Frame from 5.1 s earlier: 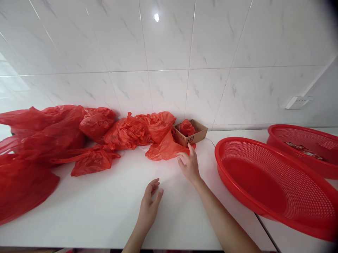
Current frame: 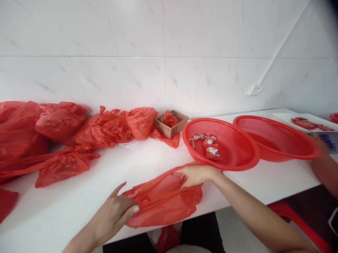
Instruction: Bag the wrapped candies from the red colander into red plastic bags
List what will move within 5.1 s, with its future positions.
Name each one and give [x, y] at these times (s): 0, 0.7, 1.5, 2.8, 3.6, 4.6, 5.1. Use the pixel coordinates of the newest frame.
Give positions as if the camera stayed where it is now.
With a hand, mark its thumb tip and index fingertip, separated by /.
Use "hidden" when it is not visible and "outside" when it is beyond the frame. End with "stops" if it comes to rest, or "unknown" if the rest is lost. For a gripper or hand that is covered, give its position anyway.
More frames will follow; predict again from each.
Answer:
thin red plastic bag with handles: [165, 199] [161, 192] [163, 192] [165, 179] [164, 170] stops
large red snack packet with white and blue print: [212, 151] [212, 151] [204, 149] [163, 169] stops
left hand: [138, 206]/[131, 217] [132, 202]/[137, 193] [134, 188]/[137, 183] [150, 168]/[152, 159] [152, 159]/[150, 153] stops
right hand: [185, 194]/[170, 180] [205, 149]/[208, 139] [204, 152]/[203, 144] outside outside outside outside

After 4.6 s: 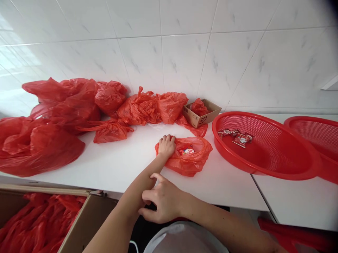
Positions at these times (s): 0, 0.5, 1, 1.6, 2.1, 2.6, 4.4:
thin red plastic bag with handles: [186, 155] [186, 156] [185, 150] [182, 156] [185, 158] [183, 162] [184, 172]
small dark red wrapped candy: [247, 137] [247, 137] [247, 137] [246, 130] [246, 124] [176, 149] [177, 174]
left hand: [175, 144]/[174, 138] [175, 144]/[174, 139] [172, 142]/[171, 134] [163, 145]/[164, 149] [157, 150]/[164, 153] [163, 151]/[154, 139] [165, 177]/[160, 169]
right hand: [139, 216]/[149, 209] [135, 227]/[148, 213] [168, 187]/[178, 186] [229, 139]/[228, 130] [237, 126]/[237, 126] [178, 146]/[176, 145] [225, 139]/[223, 135]

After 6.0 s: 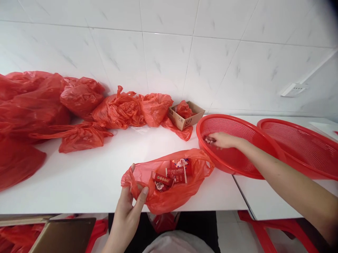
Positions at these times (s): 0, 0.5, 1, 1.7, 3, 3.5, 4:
large red snack packet with white and blue print: [179, 171] [179, 171] [179, 171] [176, 168] [168, 165] [165, 170] [168, 168]
left hand: [145, 187]/[136, 169] [146, 184]/[130, 166] [145, 185]/[132, 167] [144, 185]/[132, 167] [151, 182]/[150, 192] [153, 180]/[157, 183] [156, 179]/[155, 187]

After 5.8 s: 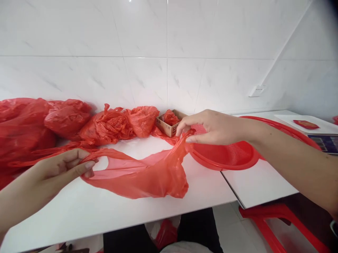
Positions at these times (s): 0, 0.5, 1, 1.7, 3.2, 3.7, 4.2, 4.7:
thin red plastic bag with handles: [151, 176] [147, 190] [158, 187] [157, 179] [151, 167] [149, 166] [146, 170] [145, 170]
right hand: [190, 140]/[178, 139] [157, 146]/[147, 148] [159, 154]/[152, 150] [155, 148]/[147, 150] [161, 154]/[162, 153] [162, 153]/[162, 153] [163, 149]/[169, 155] [163, 149]/[169, 155]

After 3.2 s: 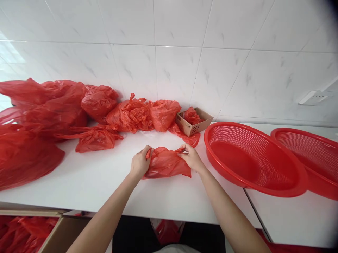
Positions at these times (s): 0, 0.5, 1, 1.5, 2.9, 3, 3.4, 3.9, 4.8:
thin red plastic bag with handles: [166, 164] [163, 161] [159, 164] [159, 164] [164, 166] [165, 166] [164, 167] [165, 167] [86, 150]
left hand: [151, 152]/[153, 153] [154, 152]/[151, 152] [139, 152]/[139, 156] [140, 144]/[141, 139] [168, 155]/[164, 156] [168, 156]/[164, 156] [168, 155]/[164, 156] [168, 154]/[163, 157] [97, 140]/[87, 144]
right hand: [178, 153]/[179, 151] [178, 151]/[178, 151] [180, 147]/[185, 155] [180, 147]/[185, 155] [176, 151]/[180, 154] [173, 154]/[178, 155] [172, 157]/[177, 157] [173, 160]/[176, 157] [176, 154]/[178, 155]

